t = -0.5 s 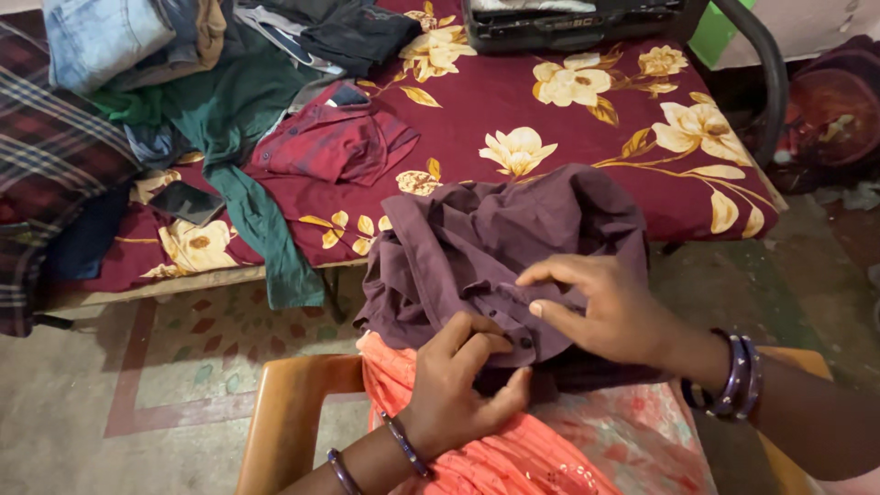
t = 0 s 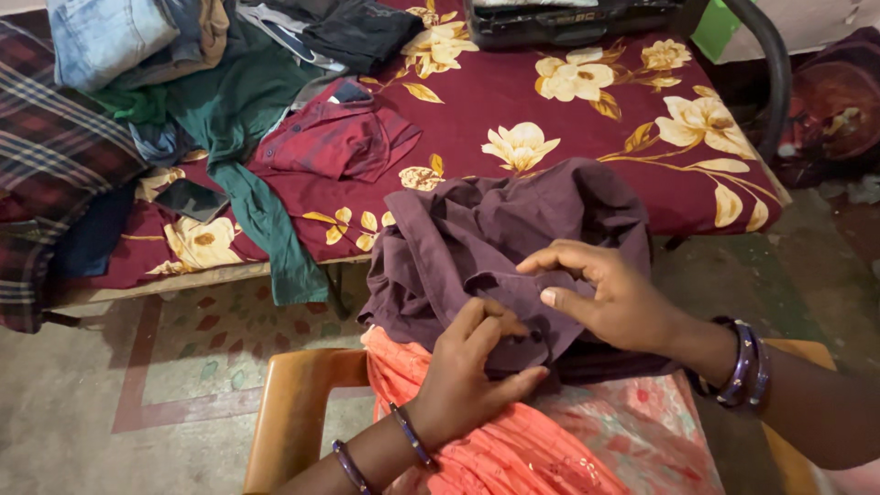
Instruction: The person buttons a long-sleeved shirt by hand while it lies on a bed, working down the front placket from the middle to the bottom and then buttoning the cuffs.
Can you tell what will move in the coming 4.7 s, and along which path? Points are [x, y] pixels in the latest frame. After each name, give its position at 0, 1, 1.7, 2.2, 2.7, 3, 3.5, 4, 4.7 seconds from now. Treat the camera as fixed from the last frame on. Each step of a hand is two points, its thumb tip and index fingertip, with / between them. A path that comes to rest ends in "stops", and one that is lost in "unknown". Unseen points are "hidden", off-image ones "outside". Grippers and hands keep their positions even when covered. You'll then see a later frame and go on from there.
left hand: [537, 371]/[517, 334] [509, 353]/[524, 338] [500, 352]/[520, 331] [511, 357]/[515, 330] [508, 335]/[506, 311] [494, 334]/[497, 313] [484, 351]/[497, 330] [483, 351]/[499, 335] [509, 362]/[506, 331]
right hand: [547, 298]/[525, 270] [533, 327]/[515, 283] [537, 337]/[516, 292] [530, 329]/[523, 286] [529, 328]/[527, 293] [526, 335]/[522, 303] [539, 364]/[532, 324] [538, 353]/[525, 322] [564, 347]/[544, 329]

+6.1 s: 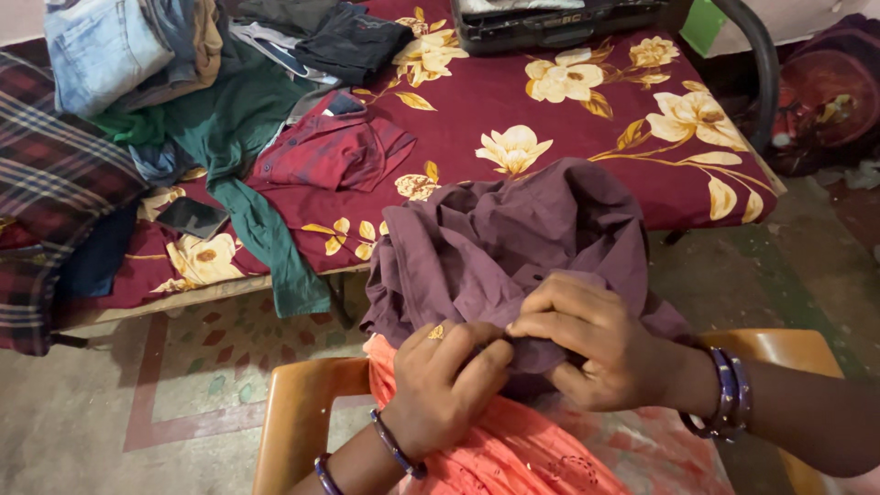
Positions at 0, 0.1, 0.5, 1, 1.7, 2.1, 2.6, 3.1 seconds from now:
purple long-sleeved shirt: [512, 261] [512, 260] [515, 260] [513, 261] [514, 259] [509, 265] [531, 298] [505, 296]
left hand: [504, 366]/[505, 344] [500, 365]/[503, 343] [495, 374]/[508, 344] [486, 360]/[491, 341] [489, 344]/[477, 338] [347, 237]/[333, 242] [321, 156]/[318, 143] unknown
right hand: [552, 359]/[518, 326] [553, 358]/[514, 324] [549, 353]/[513, 323] [524, 378]/[521, 338] [526, 341]/[519, 314] [543, 349]/[515, 271] [641, 125]/[602, 116] [695, 26]/outside

